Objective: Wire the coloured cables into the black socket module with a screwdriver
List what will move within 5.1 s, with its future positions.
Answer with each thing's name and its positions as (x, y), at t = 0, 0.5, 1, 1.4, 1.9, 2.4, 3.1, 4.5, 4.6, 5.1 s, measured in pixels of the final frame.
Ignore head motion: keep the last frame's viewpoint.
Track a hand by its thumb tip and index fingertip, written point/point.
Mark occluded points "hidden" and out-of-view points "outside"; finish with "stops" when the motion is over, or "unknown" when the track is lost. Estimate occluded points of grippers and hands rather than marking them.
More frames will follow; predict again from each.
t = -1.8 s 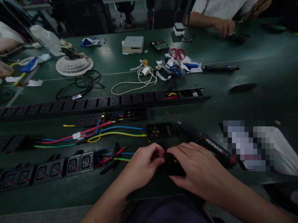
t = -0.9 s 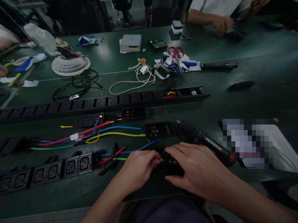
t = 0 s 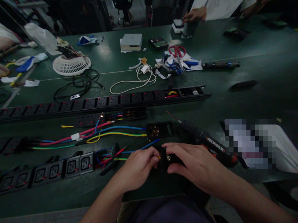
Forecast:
black socket module: (170, 160) (170, 159) (169, 159) (169, 159) (172, 158) (174, 158) (168, 158) (173, 154) (171, 155) (169, 160)
yellow-green wire: (123, 159) (123, 159) (123, 159) (123, 159) (124, 159) (124, 158) (123, 159) (128, 157) (131, 154) (131, 154)
left hand: (157, 156)/(158, 163) (158, 157)/(159, 162) (158, 157)/(159, 163) (157, 157)/(158, 162) (158, 157)/(158, 162) (158, 157)/(159, 161) (158, 159)/(157, 164) (155, 153)/(157, 140) (155, 152)/(159, 143) (163, 157)/(166, 153)
right hand: (168, 166)/(166, 151) (171, 154)/(167, 155) (173, 160)/(166, 156) (183, 154)/(166, 152) (174, 147)/(169, 147) (174, 157)/(169, 154) (176, 157)/(171, 163) (181, 159)/(169, 148) (182, 159)/(168, 152) (184, 166)/(166, 151)

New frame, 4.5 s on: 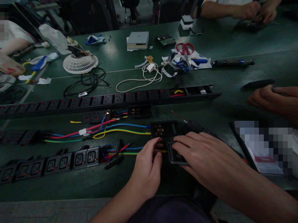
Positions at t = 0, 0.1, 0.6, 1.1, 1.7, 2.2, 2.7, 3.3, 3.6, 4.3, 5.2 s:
black socket module: (178, 154) (176, 155) (173, 159) (178, 163) (175, 165) (175, 162) (172, 161) (193, 152) (187, 152) (177, 156) (180, 154)
yellow-green wire: (133, 154) (135, 151) (135, 151) (135, 151) (135, 151) (135, 151) (135, 151) (135, 151) (135, 151) (130, 153) (162, 153)
blue wire: (139, 148) (139, 148) (139, 148) (139, 148) (139, 148) (139, 148) (139, 148) (139, 148) (139, 148) (132, 148) (161, 144)
left hand: (159, 152)/(162, 139) (159, 151)/(163, 142) (167, 156)/(170, 152) (170, 160)/(167, 157) (170, 162)/(163, 159) (170, 164)/(165, 156) (166, 154)/(167, 150) (159, 152)/(160, 147) (155, 152)/(158, 149) (157, 155)/(158, 154) (153, 148)/(154, 148)
right hand: (186, 160)/(173, 147) (187, 159)/(173, 151) (189, 166)/(170, 150) (184, 171)/(171, 150) (181, 168)/(166, 157) (184, 163)/(168, 152) (180, 164)/(165, 153) (196, 153)/(185, 139) (194, 156)/(180, 140) (182, 161)/(168, 143) (183, 161)/(174, 141)

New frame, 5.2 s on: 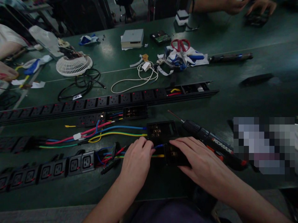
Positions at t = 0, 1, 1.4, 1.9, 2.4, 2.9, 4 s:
black socket module: (178, 155) (178, 158) (177, 157) (176, 157) (173, 159) (174, 157) (179, 156)
blue wire: (157, 146) (160, 152) (160, 151) (159, 152) (158, 154) (159, 151) (151, 153)
left hand: (150, 149)/(151, 150) (155, 154)/(158, 156) (154, 151)/(157, 154) (156, 154)/(158, 154) (156, 156)/(158, 157) (156, 151)/(158, 154) (138, 161)/(137, 152)
right hand: (182, 162)/(171, 142) (185, 164)/(170, 148) (182, 164)/(167, 147) (181, 165)/(168, 148) (178, 166)/(164, 149) (176, 167)/(165, 146) (229, 193)/(222, 199)

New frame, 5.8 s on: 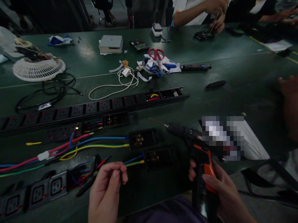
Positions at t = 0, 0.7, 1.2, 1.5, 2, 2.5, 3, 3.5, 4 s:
black and orange cordless screwdriver: hidden (217, 159) (208, 165) (207, 169) (238, 191) (264, 202) (271, 208) (262, 203) (264, 205)
small brass screw terminal: (120, 171) hidden hidden hidden (125, 151) (145, 150) (152, 152) stops
left hand: (119, 172)/(119, 168) (128, 152)/(132, 151) (131, 145)/(133, 139) (122, 150)/(120, 143) (125, 153)/(121, 148) (144, 150)/(141, 147) (150, 152)/(149, 149) (151, 152)/(150, 150) (152, 153)/(151, 152)

